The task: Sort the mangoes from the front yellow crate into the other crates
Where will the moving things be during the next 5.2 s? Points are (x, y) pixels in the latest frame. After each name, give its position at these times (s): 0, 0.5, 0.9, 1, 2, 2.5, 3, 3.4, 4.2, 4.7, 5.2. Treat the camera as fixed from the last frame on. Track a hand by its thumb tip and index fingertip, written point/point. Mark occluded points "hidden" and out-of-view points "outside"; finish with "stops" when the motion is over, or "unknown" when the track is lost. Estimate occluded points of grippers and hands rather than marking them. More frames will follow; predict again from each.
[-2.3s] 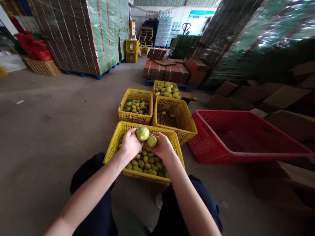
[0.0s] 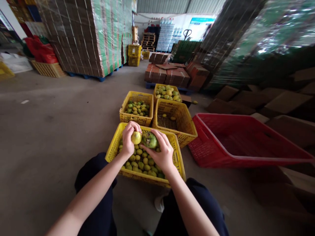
large light green mango: (150, 140) (150, 138) (146, 143) (145, 143) (151, 134) (153, 133) (156, 134) (154, 136) (158, 140) (159, 131) (156, 136)
small pointed yellow mango: (136, 138) (137, 134) (137, 135) (137, 135) (137, 136) (138, 129) (137, 131) (137, 130) (145, 138) (140, 127) (139, 131)
right hand: (143, 143)/(150, 129) (144, 138)/(149, 130) (148, 131)/(144, 138) (148, 131)/(144, 138) (157, 128)/(153, 129) (161, 124)/(154, 128) (163, 128)/(156, 129) (161, 130)/(156, 130) (166, 129)/(158, 134) (164, 127)/(159, 126) (162, 127)/(159, 126)

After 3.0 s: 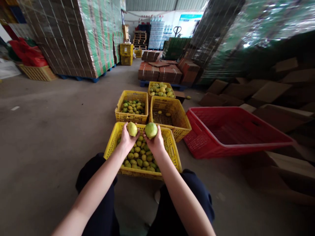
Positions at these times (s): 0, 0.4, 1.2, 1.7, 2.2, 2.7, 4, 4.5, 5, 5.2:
large light green mango: (151, 130) (149, 132) (152, 136) (153, 127) (151, 132) (153, 132) (172, 137) (143, 154) (159, 129) (161, 117)
small pointed yellow mango: (132, 129) (133, 128) (140, 134) (135, 125) (134, 129) (137, 129) (141, 112) hidden hidden hidden
left hand: (128, 122)/(131, 123) (130, 124)/(132, 121) (139, 122)/(143, 131) (133, 119)/(137, 115) (130, 124)/(134, 118) (133, 123)/(136, 119) (137, 120)/(137, 119) (129, 154)/(130, 150) (127, 149)/(127, 144) (125, 149)/(124, 145)
right hand: (157, 124)/(150, 126) (155, 126)/(150, 126) (159, 124)/(152, 130) (158, 122)/(153, 122) (156, 123)/(153, 122) (160, 123)/(155, 121) (175, 133)/(173, 128) (143, 146)/(140, 149) (167, 120)/(162, 121) (170, 125)/(165, 124)

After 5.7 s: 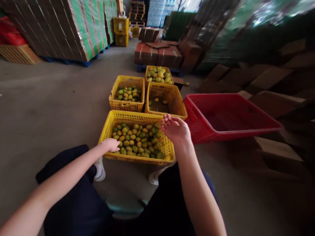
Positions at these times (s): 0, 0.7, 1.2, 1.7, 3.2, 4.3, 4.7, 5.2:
dark green mango: hidden hidden (148, 128) (163, 124) (149, 110) (149, 113) (147, 114) (141, 111)
plump yellow mango: hidden hidden hidden hidden (126, 114) (132, 112) (134, 116) (129, 118)
left hand: (119, 150)/(118, 147) (120, 149)/(119, 146) (144, 125)/(144, 119) (124, 144)/(123, 143) (124, 111)/(129, 111) (135, 119)/(130, 104) (129, 105)/(139, 113) (126, 108)/(131, 107)
right hand: (169, 118)/(169, 114) (178, 118)/(181, 117) unknown

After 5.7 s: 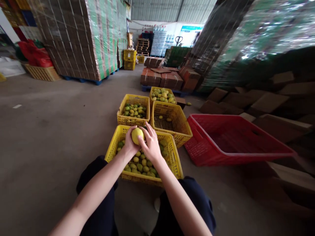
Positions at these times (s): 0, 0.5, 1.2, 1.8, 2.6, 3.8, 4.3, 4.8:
dark green mango: (145, 130) (133, 127) (131, 131) (136, 129) (141, 133) (150, 129) (144, 135) hidden
plump yellow mango: (137, 136) (138, 137) (144, 135) (148, 130) (152, 137) (164, 128) (159, 135) (182, 143)
right hand: (139, 135)/(139, 126) (134, 142)/(139, 126) (140, 139)/(143, 126) (142, 132)/(147, 126) (151, 132)/(150, 132) (160, 131)/(165, 125) (166, 129)/(162, 130) (185, 138)/(180, 137)

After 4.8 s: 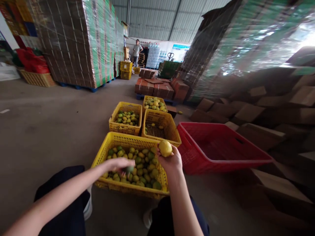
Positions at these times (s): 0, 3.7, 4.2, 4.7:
yellow-green mango: hidden (167, 140) (151, 132) (140, 134)
small pale yellow mango: hidden hidden (125, 121) (126, 133)
right hand: (168, 144)/(164, 143) (171, 134)/(165, 136) (147, 134)/(154, 132) (134, 138)/(141, 130)

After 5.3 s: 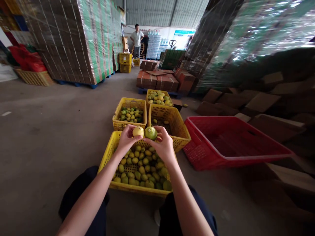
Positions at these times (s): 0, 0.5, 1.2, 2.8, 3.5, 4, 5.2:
yellow-green mango: (151, 133) (151, 135) (151, 132) (148, 137) (148, 141) (164, 139) (149, 190)
small pale yellow mango: (138, 132) (139, 134) (138, 130) (135, 136) (134, 140) (146, 162) hidden
left hand: (144, 136)/(137, 130) (143, 137)/(139, 130) (136, 129)/(136, 126) (133, 127)/(136, 131) (133, 127)/(137, 135) (151, 153)/(152, 159) unknown
right hand: (145, 138)/(151, 129) (145, 138)/(153, 131) (149, 132)/(157, 132) (150, 129)/(146, 131) (152, 129)/(147, 133) (165, 133)/(160, 131) (147, 173)/(148, 176)

